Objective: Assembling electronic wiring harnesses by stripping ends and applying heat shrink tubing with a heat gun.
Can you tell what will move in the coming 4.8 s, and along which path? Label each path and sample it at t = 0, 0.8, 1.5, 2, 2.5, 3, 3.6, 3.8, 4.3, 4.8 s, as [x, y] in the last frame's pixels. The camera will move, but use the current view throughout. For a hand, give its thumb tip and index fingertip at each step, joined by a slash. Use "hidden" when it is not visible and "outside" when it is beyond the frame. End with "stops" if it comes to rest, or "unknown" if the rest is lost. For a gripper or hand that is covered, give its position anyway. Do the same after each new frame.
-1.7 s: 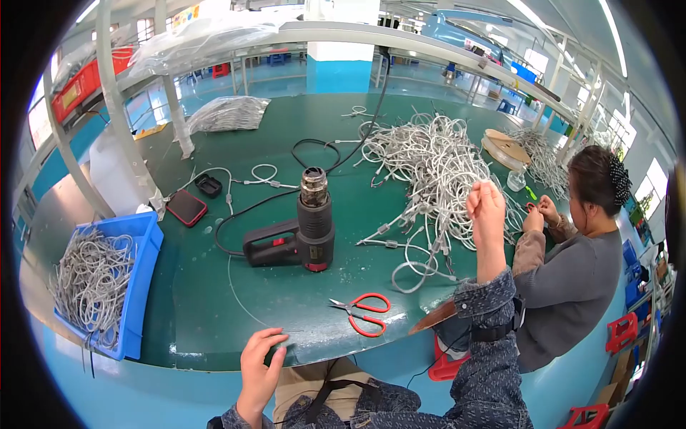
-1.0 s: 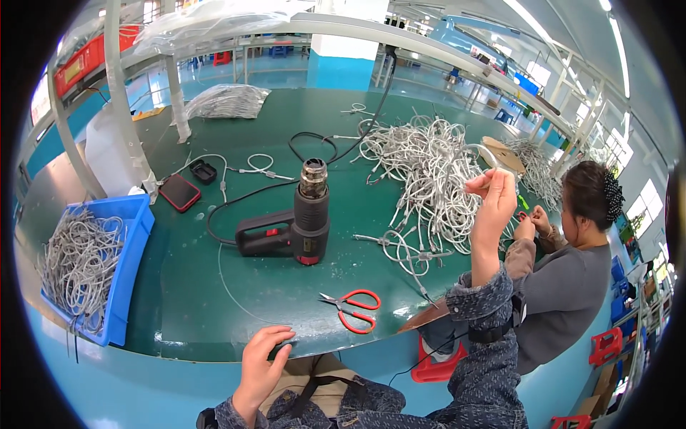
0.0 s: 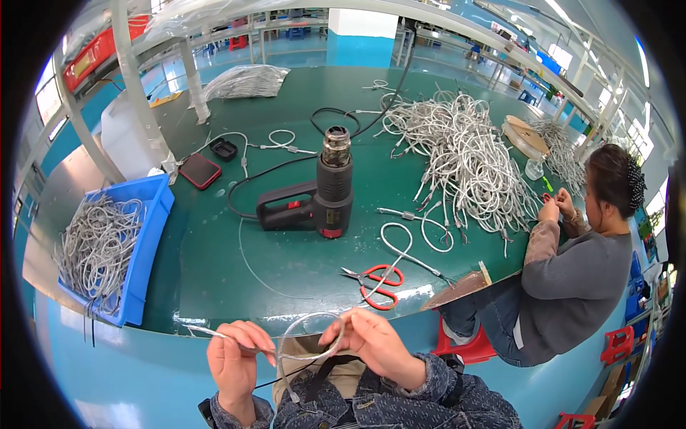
looped silver cable with clear connector: [287, 343] [242, 358] [249, 368] [252, 361] [285, 346] [261, 341] [303, 367] [309, 368] [322, 370] [323, 374]
looped silver cable with clear connector: [399, 255] [411, 234] stops
left hand: [226, 337]/[248, 340] [181, 339]/[206, 343] [203, 336]/[229, 345] [233, 332]/[258, 344] [283, 304]/[293, 314] [257, 305]/[273, 319] [307, 336]/[323, 349] [310, 344]/[319, 346] [292, 333]/[293, 322] [297, 335]/[291, 328]
right hand: [353, 316]/[338, 328] [414, 274]/[409, 268] [372, 286]/[359, 268] [315, 299]/[315, 293] [306, 302]/[303, 295] [325, 250]/[323, 245] [307, 325]/[296, 325] [312, 330]/[303, 333] [311, 338]/[302, 341] [309, 338]/[301, 345]

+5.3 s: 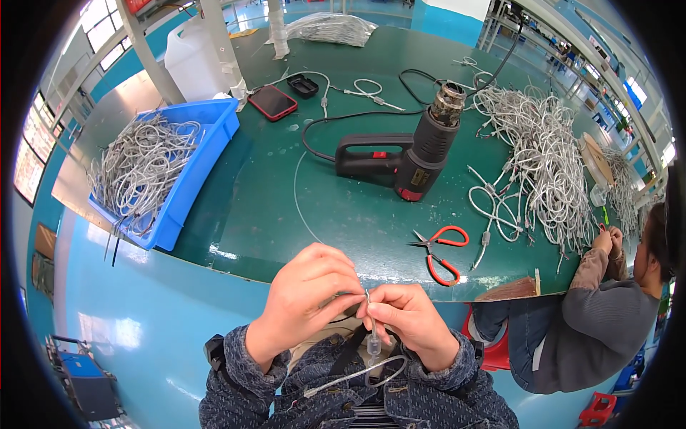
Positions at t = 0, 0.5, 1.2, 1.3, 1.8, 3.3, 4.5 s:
looped silver cable with clear connector: [374, 350] [383, 352] [404, 342] [400, 342] [384, 340] [386, 342] [391, 344]
left hand: [361, 298]/[360, 288] [360, 289]/[360, 291] [365, 284]/[367, 280] [364, 287]/[367, 281] [364, 286]/[365, 278] [367, 290]/[368, 283] [365, 296]/[362, 287]
right hand: [368, 304]/[357, 315] [374, 301]/[362, 321] [382, 287]/[376, 311] [381, 286]/[372, 307] [378, 286]/[365, 300] [384, 290]/[371, 308] [376, 300]/[368, 303]

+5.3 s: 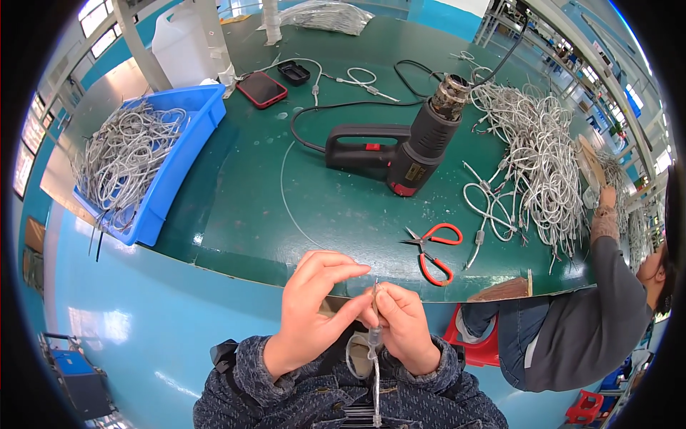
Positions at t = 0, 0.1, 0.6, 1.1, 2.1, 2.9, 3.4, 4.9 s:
looped silver cable with clear connector: [375, 343] [376, 343] [376, 339] [373, 335] [373, 333] [338, 310] [126, 159] hidden
looped silver cable with clear connector: [495, 201] [495, 201] [495, 201] [495, 201] [495, 201] [495, 201] [495, 201] [362, 320]
left hand: [363, 296]/[365, 278] [358, 292]/[365, 273] [346, 286]/[366, 269] [344, 287]/[367, 268] [354, 291]/[360, 283] [330, 302]/[331, 287] [117, 179]/[110, 168] [365, 276]/[380, 255]
right hand: [378, 290]/[361, 306] [379, 289]/[360, 304] [376, 281]/[361, 302] [375, 279]/[356, 294] [362, 282]/[351, 295] [350, 266]/[338, 258] [468, 203]/[476, 185] [371, 316]/[378, 308]

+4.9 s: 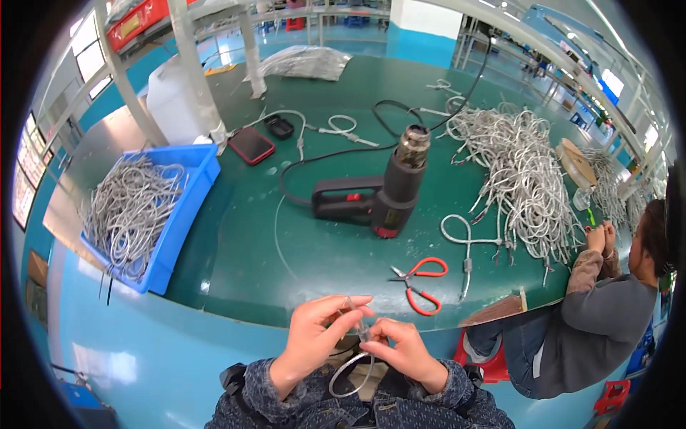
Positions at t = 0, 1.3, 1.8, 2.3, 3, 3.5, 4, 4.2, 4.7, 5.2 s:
looped silver cable with clear connector: [359, 354] [379, 374] [379, 380] [394, 384] [387, 385] [389, 388] [385, 392] [401, 389] [384, 400] [379, 406]
left hand: [352, 315]/[364, 296] [360, 333]/[351, 321] [344, 328]/[347, 324] [347, 329]/[349, 328] [355, 341]/[350, 331] [354, 345]/[349, 336] [347, 340]/[341, 333] [359, 351]/[350, 344] [353, 362]/[345, 354] [362, 367]/[353, 361]
right hand: [365, 350]/[370, 342] [366, 342]/[358, 342] [362, 342]/[359, 340] [362, 341]/[355, 345] [363, 344]/[360, 344] [361, 348]/[359, 343] [360, 348]/[362, 345] [370, 356]/[372, 356] [360, 357]/[358, 362] [365, 364]/[364, 367]

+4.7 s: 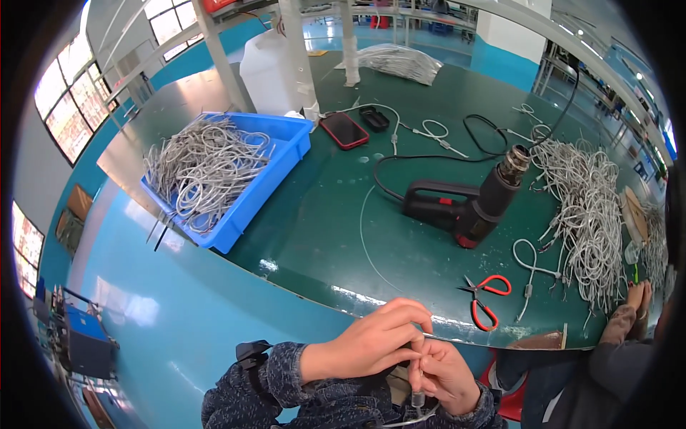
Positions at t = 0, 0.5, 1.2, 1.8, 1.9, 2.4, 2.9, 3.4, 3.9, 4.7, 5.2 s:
looped silver cable with clear connector: [418, 405] [412, 409] [410, 394] [412, 393] [412, 393] [412, 393] [413, 392] [414, 401] [409, 399] [414, 396] [418, 393]
left hand: [417, 359]/[413, 350] [423, 366]/[418, 358] [418, 350]/[417, 341] [418, 344]/[418, 338] [419, 342]/[418, 337] [414, 345]/[414, 337] [411, 349]/[409, 339] [410, 359]/[407, 348] [415, 357]/[409, 349] [412, 349]/[415, 341] [412, 341]/[415, 334]

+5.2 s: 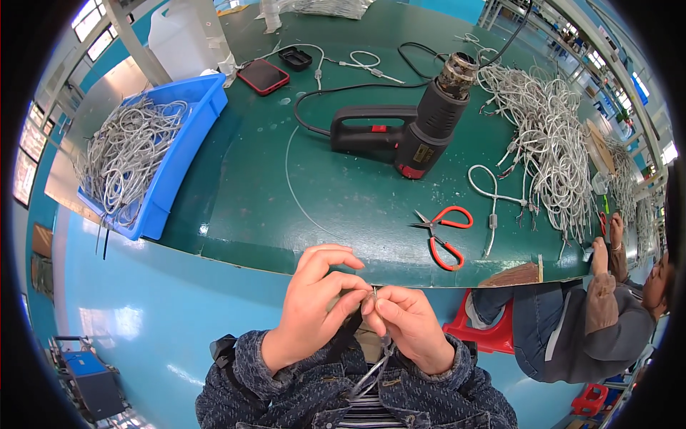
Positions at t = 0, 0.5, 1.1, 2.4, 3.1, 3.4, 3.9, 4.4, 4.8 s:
looped silver cable with clear connector: [383, 356] [382, 352] [371, 306] [377, 292] [373, 332] [369, 327] [383, 304] [369, 338] [365, 342]
left hand: [362, 295]/[363, 288] [364, 299]/[367, 292] [367, 305]/[360, 307] [370, 294]/[364, 285] [368, 286]/[362, 283] [366, 288]/[361, 283] [361, 290]/[358, 285] [370, 283]/[361, 284] [367, 287]/[360, 284]
right hand: [379, 300]/[362, 311] [377, 298]/[362, 313] [368, 307]/[369, 301] [377, 293]/[370, 292] [375, 295]/[363, 299] [377, 292]/[365, 294] [373, 293]/[370, 292] [375, 291]/[368, 297] [372, 295]/[364, 299]

